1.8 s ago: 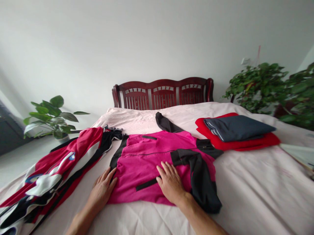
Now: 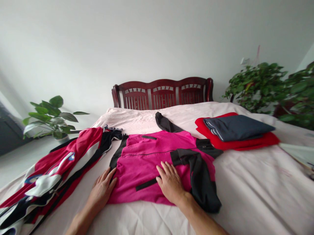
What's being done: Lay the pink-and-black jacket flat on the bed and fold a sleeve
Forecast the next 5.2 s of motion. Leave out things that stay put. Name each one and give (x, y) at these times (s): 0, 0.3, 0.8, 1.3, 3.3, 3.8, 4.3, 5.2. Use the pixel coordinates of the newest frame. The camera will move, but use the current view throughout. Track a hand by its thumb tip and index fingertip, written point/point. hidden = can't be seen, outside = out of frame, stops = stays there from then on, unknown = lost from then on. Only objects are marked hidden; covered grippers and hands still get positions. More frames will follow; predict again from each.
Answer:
left hand: (115, 177)/(116, 169) (115, 177)/(116, 169) (115, 177)/(116, 169) (115, 177)/(116, 169) (209, 210)/(209, 187) (197, 205)/(205, 202) (214, 231)/(215, 203) (128, 177)/(130, 167)

